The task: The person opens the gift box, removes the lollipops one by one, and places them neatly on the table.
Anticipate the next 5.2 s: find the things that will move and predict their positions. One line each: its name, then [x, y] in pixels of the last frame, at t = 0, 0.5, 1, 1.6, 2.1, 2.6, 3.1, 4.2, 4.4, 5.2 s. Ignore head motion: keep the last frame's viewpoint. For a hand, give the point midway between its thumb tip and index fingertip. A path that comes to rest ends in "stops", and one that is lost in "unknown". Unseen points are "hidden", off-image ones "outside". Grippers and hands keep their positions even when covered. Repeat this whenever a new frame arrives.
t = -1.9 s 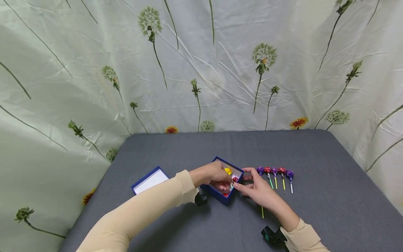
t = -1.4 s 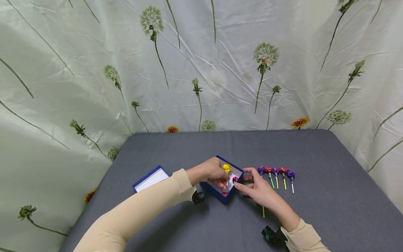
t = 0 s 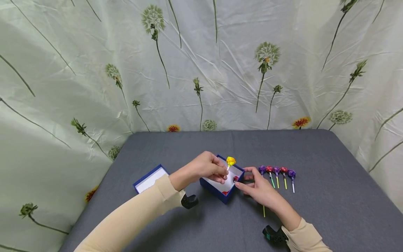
yellow lollipop with white stick: [230, 163] [233, 167] [242, 196] [256, 220] [253, 210] [253, 205] stops
left hand: [226, 175] [229, 182] [238, 214] [255, 239] [256, 229] [257, 225] [256, 224] [247, 232] [243, 228] [229, 199]

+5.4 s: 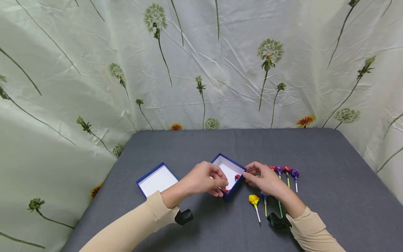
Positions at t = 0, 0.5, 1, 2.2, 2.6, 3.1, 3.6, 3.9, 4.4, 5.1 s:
left hand: [227, 187] [227, 169] [234, 172] [236, 181] [233, 178] [226, 177] [222, 175] [221, 176] [219, 177] [221, 180]

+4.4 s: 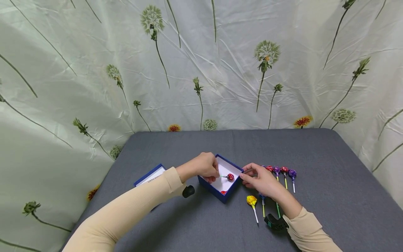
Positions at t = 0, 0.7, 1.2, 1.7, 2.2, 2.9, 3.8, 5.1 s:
dark red lollipop with green stick: [229, 177] [231, 178] [230, 170] [240, 149] [249, 140] [250, 141] [250, 151] [249, 152]
left hand: [217, 178] [219, 181] [216, 173] [227, 158] [242, 151] [247, 153] [246, 162] [245, 161]

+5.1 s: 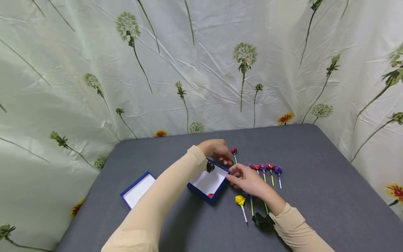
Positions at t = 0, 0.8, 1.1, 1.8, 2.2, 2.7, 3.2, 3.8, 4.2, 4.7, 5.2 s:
bright red lollipop with white stick: [210, 195] [210, 195] [210, 195] [210, 195] [210, 195] [209, 194] [206, 189] [205, 185] [205, 186] [209, 188] [212, 187]
left hand: [231, 161] [221, 157] [217, 162] [214, 180] [212, 190] [212, 192] [210, 183] [208, 180] stops

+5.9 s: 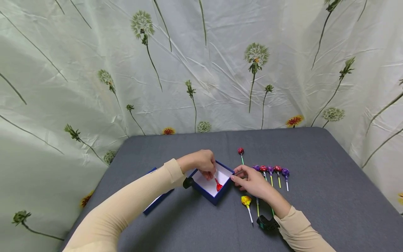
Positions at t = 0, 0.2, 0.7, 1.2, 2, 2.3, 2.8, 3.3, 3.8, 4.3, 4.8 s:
left hand: [213, 174] [213, 174] [210, 176] [208, 178] [204, 181] [204, 183] [204, 184] [203, 185] [204, 183] [204, 184] [211, 192]

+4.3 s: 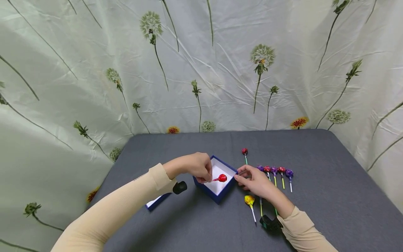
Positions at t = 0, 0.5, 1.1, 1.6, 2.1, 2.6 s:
bright red lollipop with white stick: [221, 178] [229, 182] [240, 192] [244, 203] [239, 206] hidden
left hand: [209, 182] [215, 191] [229, 205] [235, 217] [236, 223] unknown
right hand: [234, 176] [239, 173] [257, 169] [269, 167] [274, 167] unknown

